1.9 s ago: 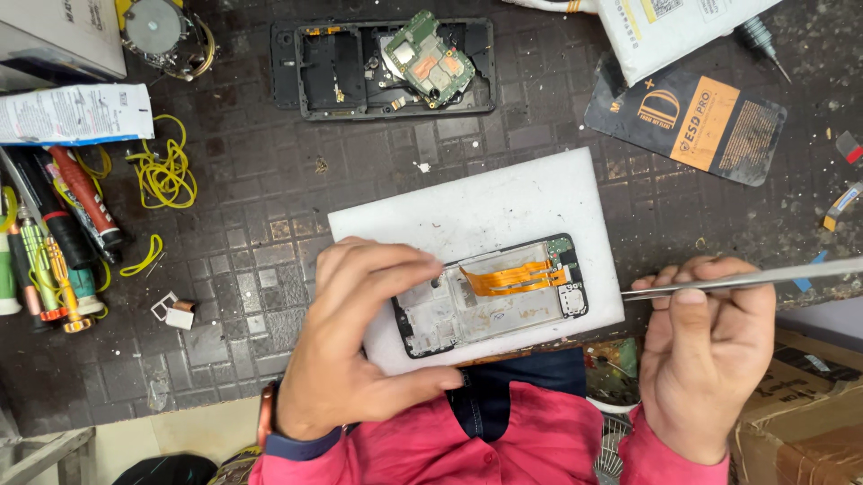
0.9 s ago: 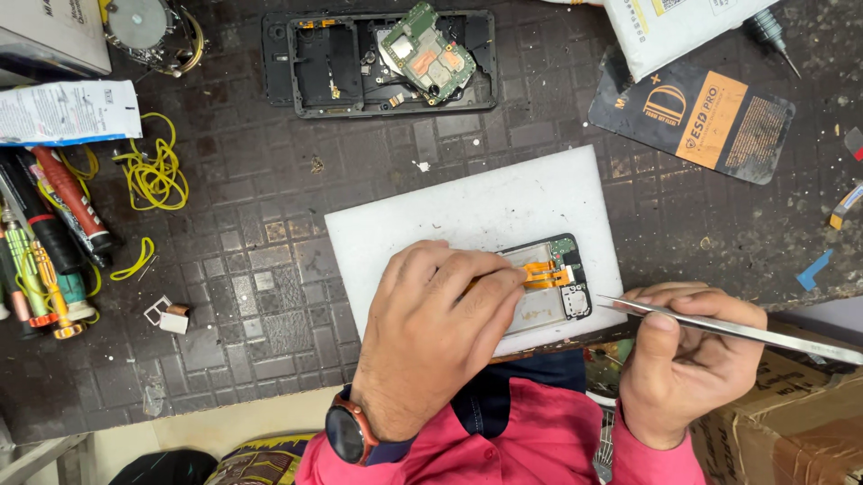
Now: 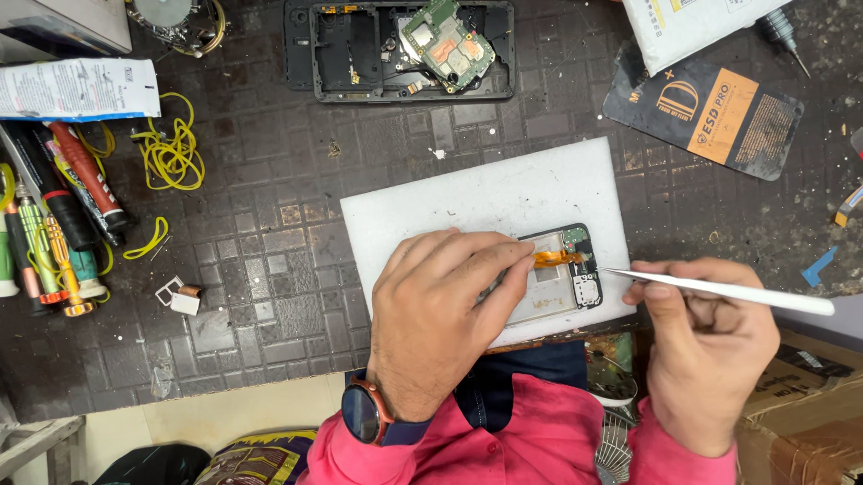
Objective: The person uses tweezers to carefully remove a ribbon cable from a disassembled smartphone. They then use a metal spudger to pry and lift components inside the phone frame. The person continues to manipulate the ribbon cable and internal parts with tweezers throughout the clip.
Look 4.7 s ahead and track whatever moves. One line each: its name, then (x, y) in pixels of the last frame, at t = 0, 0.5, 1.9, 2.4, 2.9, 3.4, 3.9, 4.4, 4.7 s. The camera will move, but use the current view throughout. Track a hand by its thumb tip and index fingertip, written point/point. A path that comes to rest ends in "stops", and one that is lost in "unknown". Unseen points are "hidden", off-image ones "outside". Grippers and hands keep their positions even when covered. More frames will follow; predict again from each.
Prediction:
metal tweezers: (721, 288) (706, 253) (723, 262) (705, 238) (689, 232) (726, 343) (725, 356) (719, 369) (719, 357)
right hand: (659, 279)/(675, 276) (645, 261)/(659, 248) (654, 275)/(669, 264) (637, 269)/(636, 259) (634, 269)/(632, 259) (671, 325)/(701, 324) (656, 327)/(687, 328) (635, 326)/(670, 320) (636, 320)/(661, 312)

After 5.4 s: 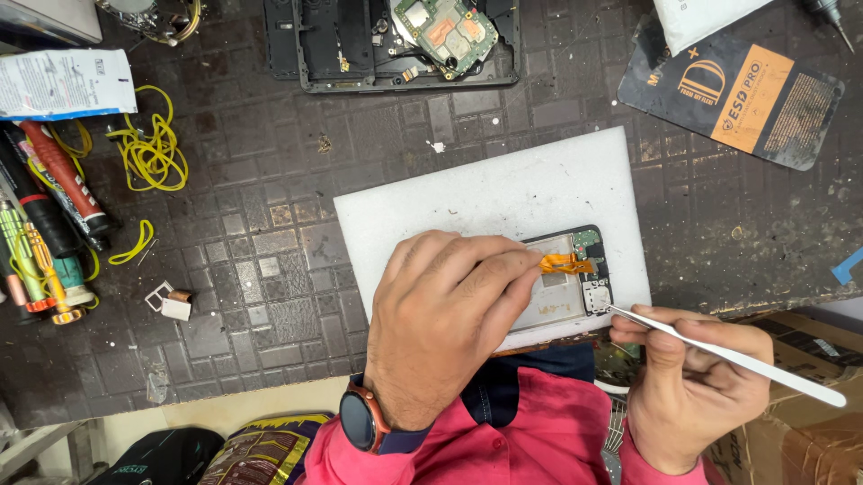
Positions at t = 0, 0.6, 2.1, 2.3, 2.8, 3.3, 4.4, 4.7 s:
metal tweezers: (728, 354) (720, 347) (729, 339) (725, 362) (691, 369) (737, 350) (656, 346) (639, 363)
right hand: (662, 323)/(686, 326) (664, 321)/(682, 332) (660, 311)/(683, 319) (646, 320)/(684, 334) (658, 331)/(668, 338) (729, 313)/(706, 315) (615, 316)/(596, 262) (614, 304)/(607, 265)

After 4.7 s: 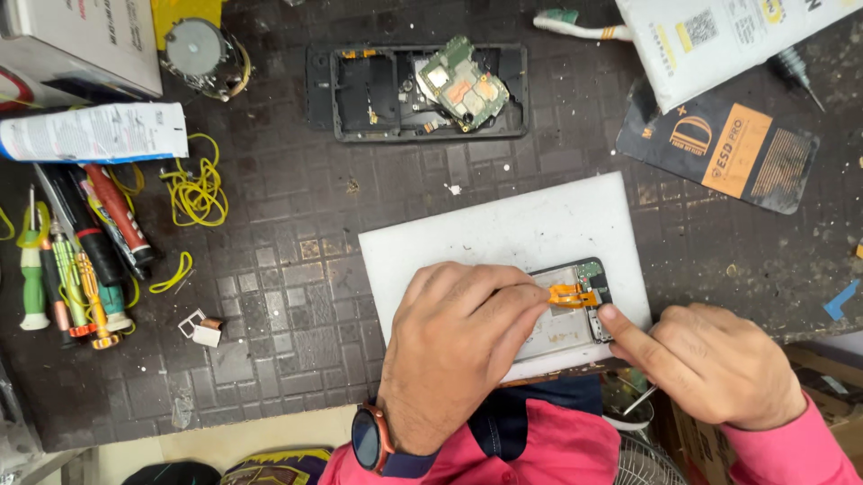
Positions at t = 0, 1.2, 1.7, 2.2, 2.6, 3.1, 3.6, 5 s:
metal tweezers: (643, 397) (618, 154) (572, 134) (724, 278) (699, 362) (719, 340) (739, 358) (638, 362)
small silver shield plate: (601, 325) hidden (506, 74) stops
left hand: (540, 313)/(538, 293) (544, 322)/(536, 301) (541, 318)/(536, 301) (533, 324)/(527, 308) (529, 315)/(525, 302) (533, 303)/(524, 291) (537, 300)/(525, 288) (532, 303)/(514, 284)
right hand: (618, 340)/(610, 303) (620, 157)/(625, 141) (543, 83)/(560, 74) (662, 197)/(686, 197) (676, 288)/(671, 290) (694, 271)/(686, 273) (679, 291)/(677, 285) (620, 300)/(608, 294)

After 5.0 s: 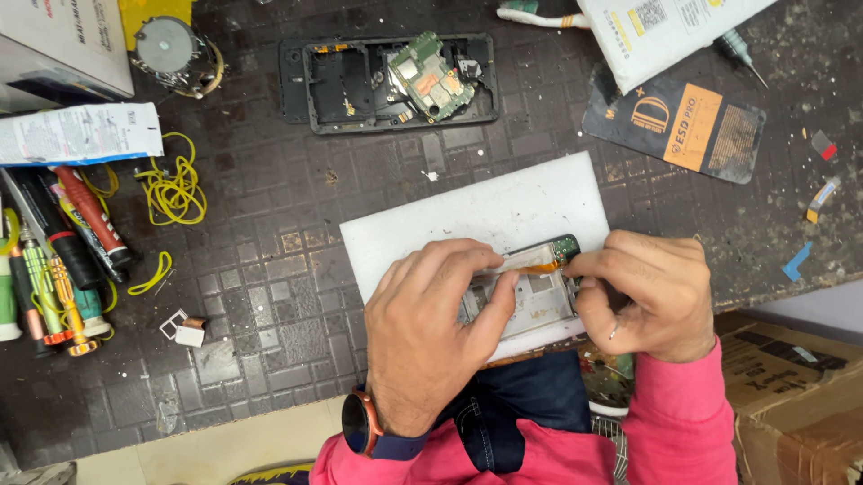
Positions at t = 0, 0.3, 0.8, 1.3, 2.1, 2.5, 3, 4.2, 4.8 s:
metal tweezers: (615, 330) (610, 334) (633, 321) (611, 340) (645, 326) (603, 334) (613, 336) (602, 293) (636, 288)
tiny silver connector bracket: hidden hidden hidden hidden hidden hidden hidden (575, 278) (595, 277)
right hand: (593, 273)/(581, 267) (597, 272)/(579, 266) (604, 263)/(587, 257) (597, 265)/(576, 259) (611, 264)/(610, 267) (594, 281)/(569, 269) (582, 282)/(577, 253) (597, 283)/(593, 267) (607, 278)/(610, 262)

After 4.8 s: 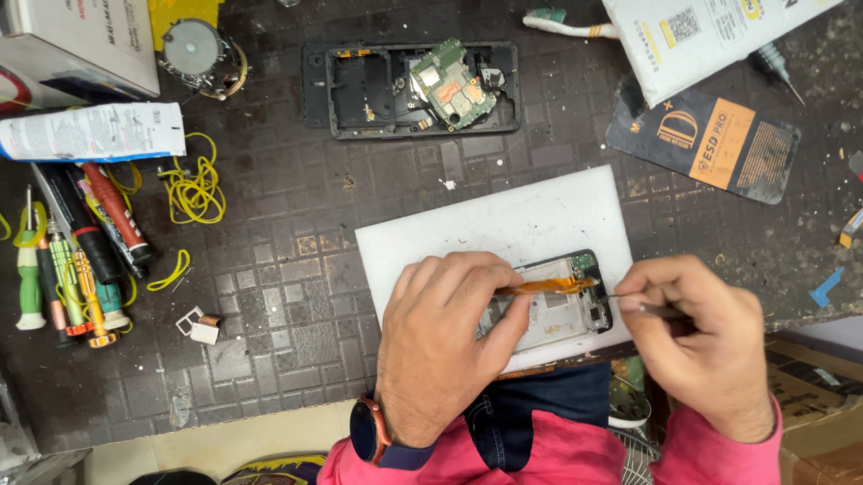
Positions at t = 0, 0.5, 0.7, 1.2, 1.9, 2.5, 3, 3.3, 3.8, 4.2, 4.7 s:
metal tweezers: (654, 309) (558, 97) (537, 115) (579, 111) (759, 412) (647, 399) (625, 389) (621, 383) (627, 379) (649, 384) (735, 357)
small green circuit board: (585, 265) (585, 265) (585, 265) (585, 265) (585, 265) (585, 265) (585, 265) (584, 264) (583, 261) (586, 263) (618, 289)
tiny silver connector bracket: (614, 296) (516, 76) hidden hidden hidden hidden hidden hidden hidden hidden hidden
right hand: (625, 296)/(629, 280) (530, 88)/(538, 82) (520, 106)/(528, 91) (569, 86)/(570, 79) (725, 395)/(734, 392) (639, 379)/(642, 383) (613, 372)/(613, 389) (609, 365)/(608, 384) (627, 356)/(622, 376) (649, 363)/(652, 375) (735, 351)/(756, 345)

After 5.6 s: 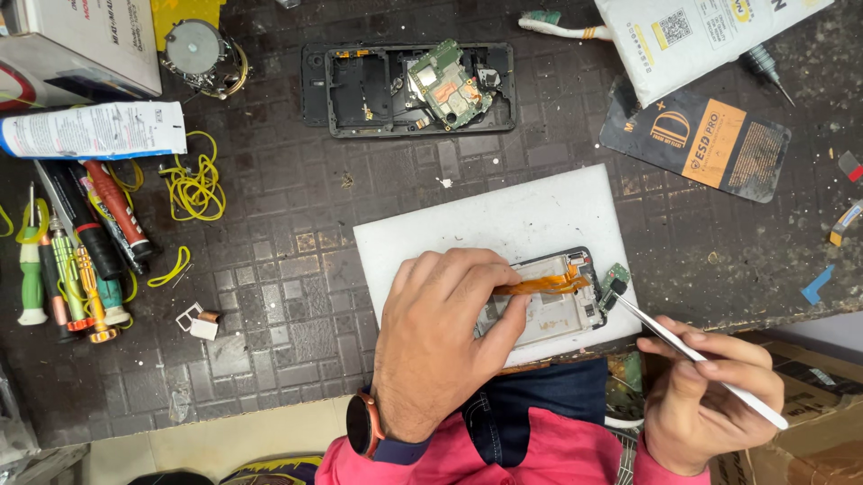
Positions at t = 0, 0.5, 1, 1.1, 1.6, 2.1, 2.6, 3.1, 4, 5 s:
metal tweezers: (701, 361) (696, 356) (750, 295) (708, 215) (558, 107) (599, 83) (659, 66) (754, 96) (664, 341) (617, 344)
small green circuit board: (614, 284) (611, 282) (621, 207) (565, 142) (454, 76) stops
left hand: (519, 301)/(508, 278) (521, 302)/(508, 278) (521, 306)/(510, 281) (521, 307)/(510, 282) (523, 304)/(510, 278) (523, 303)/(511, 279) (532, 302)/(519, 288) (536, 321)/(517, 297) (534, 316)/(521, 287) (532, 313)/(522, 282)
right hand: (690, 353)/(704, 361) (691, 336)/(703, 356) (738, 267)/(766, 279) (698, 196)/(715, 208) (544, 95)/(550, 106) (567, 79)/(583, 64) (619, 62)/(644, 55) (697, 97)/(737, 89) (641, 324)/(681, 331) (601, 332)/(628, 348)

